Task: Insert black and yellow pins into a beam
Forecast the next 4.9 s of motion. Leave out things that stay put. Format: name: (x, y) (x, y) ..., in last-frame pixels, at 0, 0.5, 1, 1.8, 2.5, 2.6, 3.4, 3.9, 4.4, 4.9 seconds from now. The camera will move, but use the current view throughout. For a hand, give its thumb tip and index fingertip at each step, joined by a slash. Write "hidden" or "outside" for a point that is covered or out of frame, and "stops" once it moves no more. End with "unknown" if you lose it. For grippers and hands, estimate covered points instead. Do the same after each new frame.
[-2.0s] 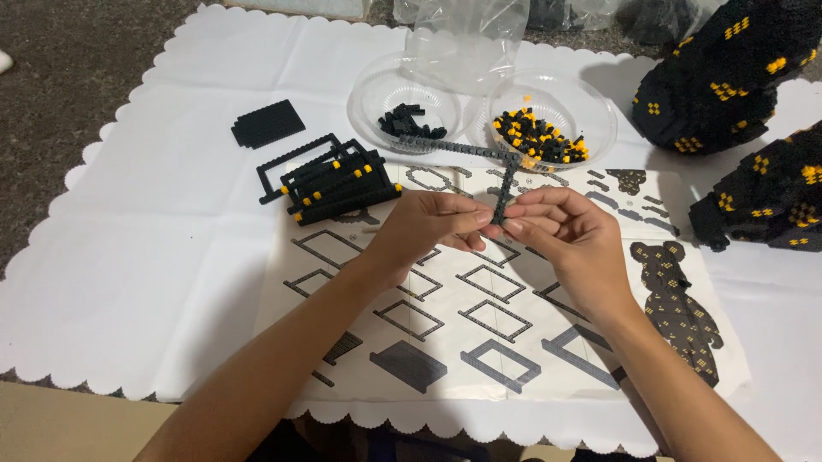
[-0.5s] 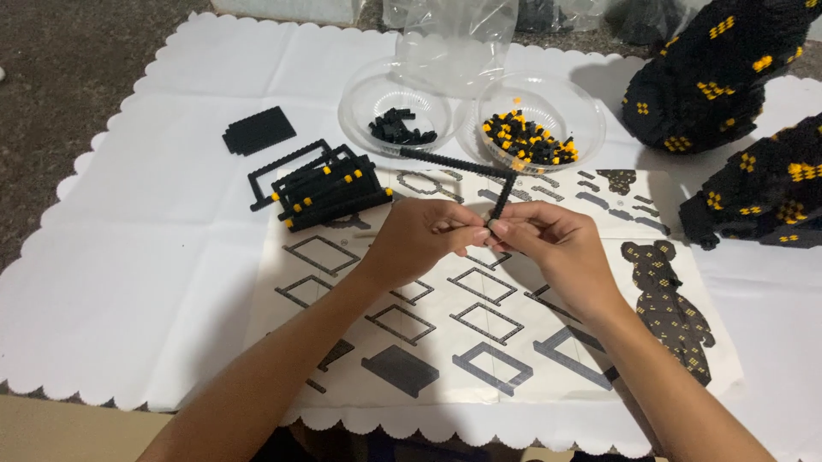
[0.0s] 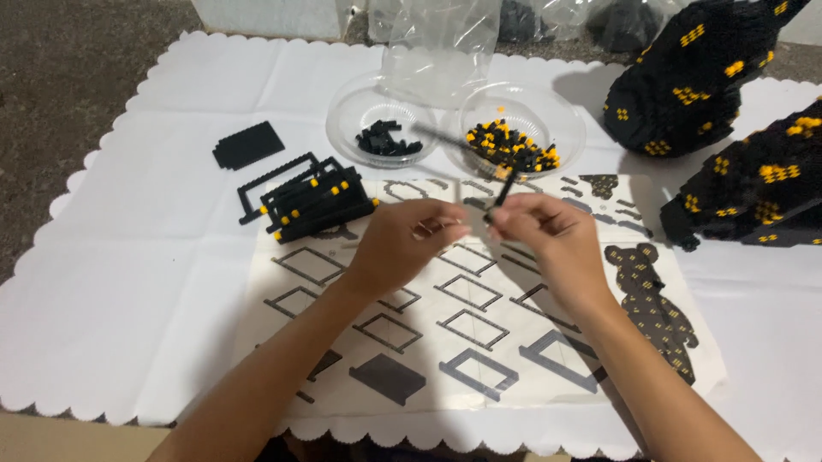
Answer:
L-shaped black brick beam: (496, 162) (655, 113) (652, 111) (639, 110) (530, 127) (521, 125) (504, 144) (502, 146) (499, 149) (474, 155)
left hand: (463, 227)/(467, 218) (506, 160)/(510, 148) (518, 135)/(527, 135) (517, 137)/(524, 136) (439, 191)/(446, 184) (436, 187)/(444, 178) (433, 194)/(440, 186) (433, 198)/(439, 189) stops
right hand: (495, 215)/(497, 205) (621, 167)/(620, 162) (618, 164)/(616, 160) (608, 165)/(607, 161) (524, 191)/(517, 181) (524, 194)/(515, 183) (505, 229)/(501, 196) (501, 229)/(499, 197) (501, 227)/(495, 197) (506, 222)/(490, 202)

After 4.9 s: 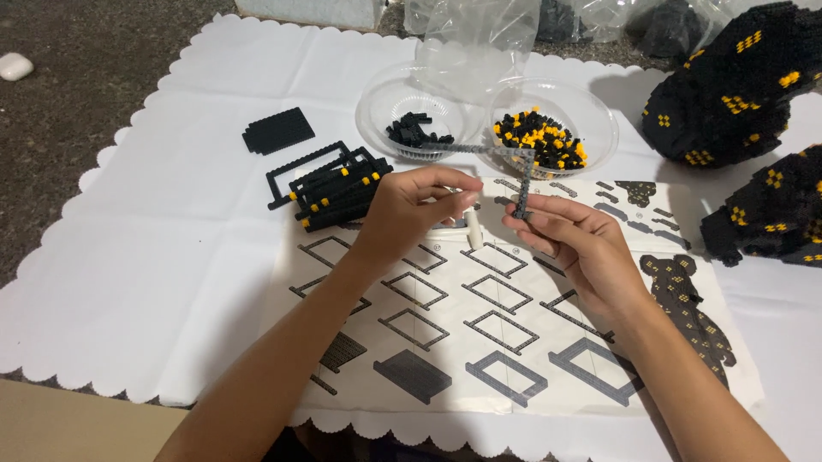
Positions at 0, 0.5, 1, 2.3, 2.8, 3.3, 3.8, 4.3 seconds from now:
L-shaped black brick beam: (512, 153) (527, 151) (513, 154) (506, 161) (504, 161) (515, 162) (502, 166) (510, 165)
tiny black brick pin: hidden (483, 196) (493, 200) (501, 223) (503, 226) (506, 229) stops
left hand: (475, 197)/(478, 184) (475, 205)/(478, 192) (481, 208)/(486, 197) (488, 229)/(493, 216) (493, 227)/(497, 215) (496, 232)/(502, 214) (497, 235)/(503, 215) (490, 231)/(495, 216)
right hand: (540, 221)/(524, 200) (534, 229)/(524, 204) (528, 231)/(517, 208) (523, 237)/(512, 212) (522, 237)/(511, 212) (525, 239)/(516, 216) stops

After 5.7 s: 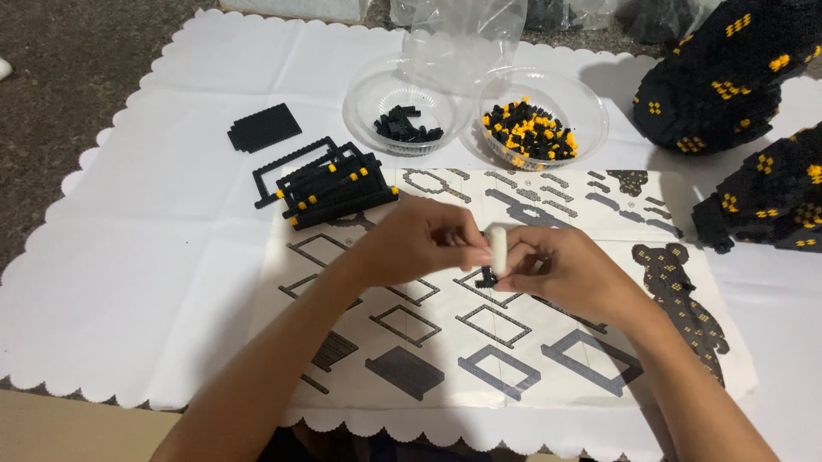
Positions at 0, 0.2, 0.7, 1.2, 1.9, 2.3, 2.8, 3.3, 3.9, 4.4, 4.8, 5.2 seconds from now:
L-shaped black brick beam: (484, 244) (482, 236) (473, 234) (477, 235) (467, 235) (470, 234) (470, 234) (470, 234) (470, 234) (479, 228) (523, 183) (526, 181)
small white hammer: (497, 249) (501, 268) (484, 270) (495, 268) (441, 181) (462, 194) stops
tiny yellow brick pin: hidden hidden hidden hidden hidden hidden hidden (516, 163) (488, 166) (462, 169) (470, 188) (506, 241)
left hand: (486, 259)/(477, 261) (489, 279)/(481, 282) (477, 277)/(472, 278) (487, 278)/(483, 277) (416, 189)/(432, 180) (434, 211)/(449, 199) (442, 203)/(449, 194) (476, 206)/(488, 177) (502, 243)/(496, 243) (463, 170)/(463, 167) (472, 192)/(481, 182) (503, 249)/(512, 240)
right hand: (506, 285)/(490, 261) (509, 283)/(490, 253) (502, 287)/(486, 255) (507, 284)/(485, 250) (507, 287)/(485, 231) (553, 218)/(537, 202) (554, 133)/(545, 130) (545, 175)/(527, 144) (504, 249)/(504, 204) (494, 296)/(485, 215) (515, 261)/(536, 175) (512, 255)/(553, 175)

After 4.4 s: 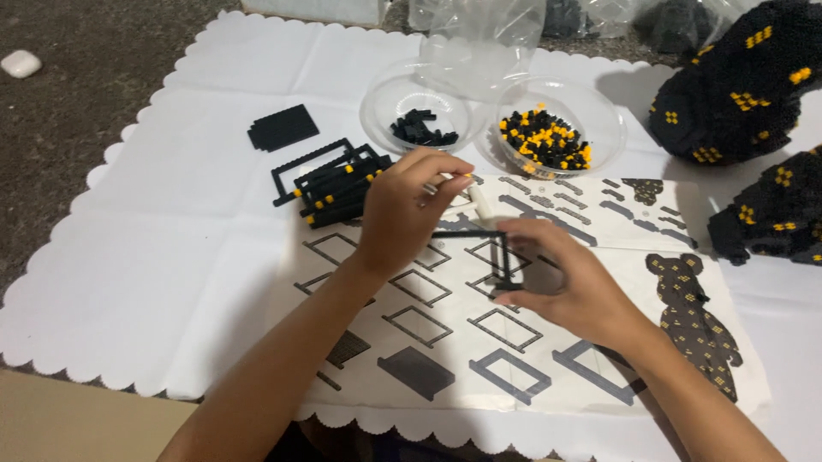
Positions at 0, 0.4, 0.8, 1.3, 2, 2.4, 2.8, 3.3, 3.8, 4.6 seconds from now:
L-shaped black brick beam: (485, 234) (531, 190) (534, 188) (525, 174) (569, 165) (575, 174) (550, 169) (541, 172) (537, 172) (532, 175)
tiny yellow brick pin: (470, 175) (477, 193) (512, 248) (506, 228) hidden hidden hidden hidden hidden (510, 233)
left hand: (471, 176)/(471, 172) (479, 197)/(489, 188) (509, 256)/(518, 247) (504, 227)/(512, 218) (467, 188)/(468, 180) (469, 190)/(472, 182) (477, 200)/(482, 187) (493, 221)/(498, 209) (496, 226)/(497, 212) (506, 233)/(506, 222)
right hand: (498, 303)/(491, 221) (520, 269)/(544, 183) (517, 262)/(562, 183) (532, 247)/(527, 209) (554, 236)/(542, 213) (547, 238)/(533, 214) (546, 241)/(528, 216) (542, 246)/(527, 218) (537, 244)/(526, 215) (533, 246)/(525, 221)

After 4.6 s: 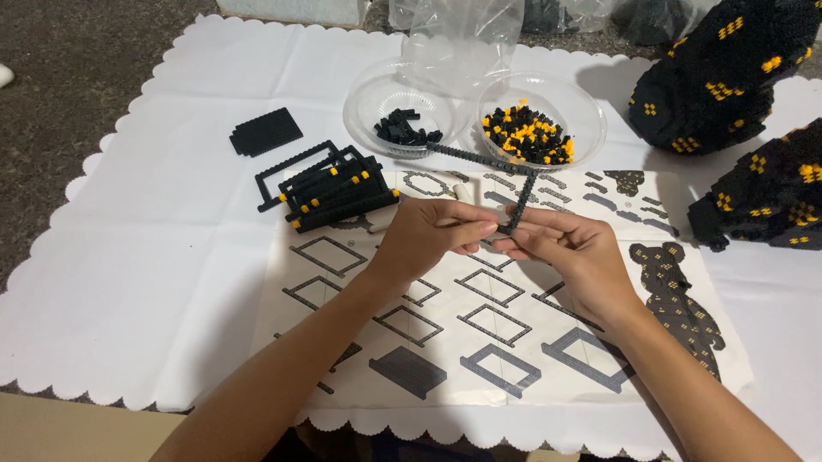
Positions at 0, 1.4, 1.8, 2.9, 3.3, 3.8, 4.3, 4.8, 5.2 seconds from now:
L-shaped black brick beam: (515, 168) (513, 168) (512, 168) (511, 172) (510, 174) (492, 194) (477, 204) stops
small white hammer: (460, 194) (460, 194) (460, 194) (460, 194) (464, 213) (468, 231) (471, 243) (493, 229) (485, 235)
tiny yellow brick pin: (496, 226) hidden hidden hidden (494, 238) (496, 241) (484, 249) (477, 250) (475, 251)
left hand: (491, 226)/(492, 216) (492, 228)/(491, 216) (492, 230)/(492, 216) (487, 241)/(491, 225) (494, 245)/(497, 209) (449, 244)/(452, 230) (455, 254)/(462, 239) (473, 238)/(469, 247) (473, 229)/(469, 250)
right hand: (519, 238)/(510, 214) (518, 240)/(509, 215) (517, 241)/(508, 216) (523, 249)/(516, 227) (523, 249)/(515, 223) (521, 243)/(514, 225) (501, 252)/(489, 223) (502, 256)/(493, 236) (500, 255)/(491, 237)

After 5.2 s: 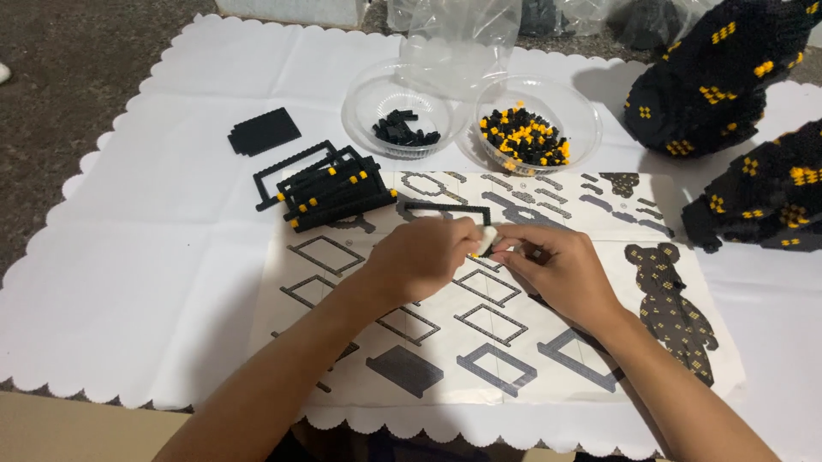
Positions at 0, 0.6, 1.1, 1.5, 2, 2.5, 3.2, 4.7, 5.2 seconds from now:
L-shaped black brick beam: (471, 209) (469, 208) (471, 210) (470, 209) (482, 211) (471, 207) (484, 189) (485, 168) (496, 167)
small white hammer: (485, 240) (487, 242) (491, 232) (497, 239) (496, 228) (477, 248) (455, 234) (370, 233) (370, 233)
tiny yellow brick pin: (475, 255) (475, 254) (475, 254) (475, 253) (475, 252) (479, 245) (485, 236) (484, 228) (482, 223)
left hand: (474, 234)/(469, 255) (474, 241)/(473, 255) (481, 229)/(478, 250) (485, 239)/(483, 259) (478, 234)/(488, 238) (465, 251)/(468, 258) (457, 225)/(460, 217) (490, 242)/(490, 234) (482, 233)/(481, 227)
right hand: (499, 260)/(490, 242) (500, 259)/(491, 240) (504, 264)/(496, 248) (505, 263)/(497, 239) (503, 263)/(497, 240) (503, 262)/(491, 234) (500, 247)/(503, 214) (508, 234)/(523, 209) (505, 239)/(521, 214)

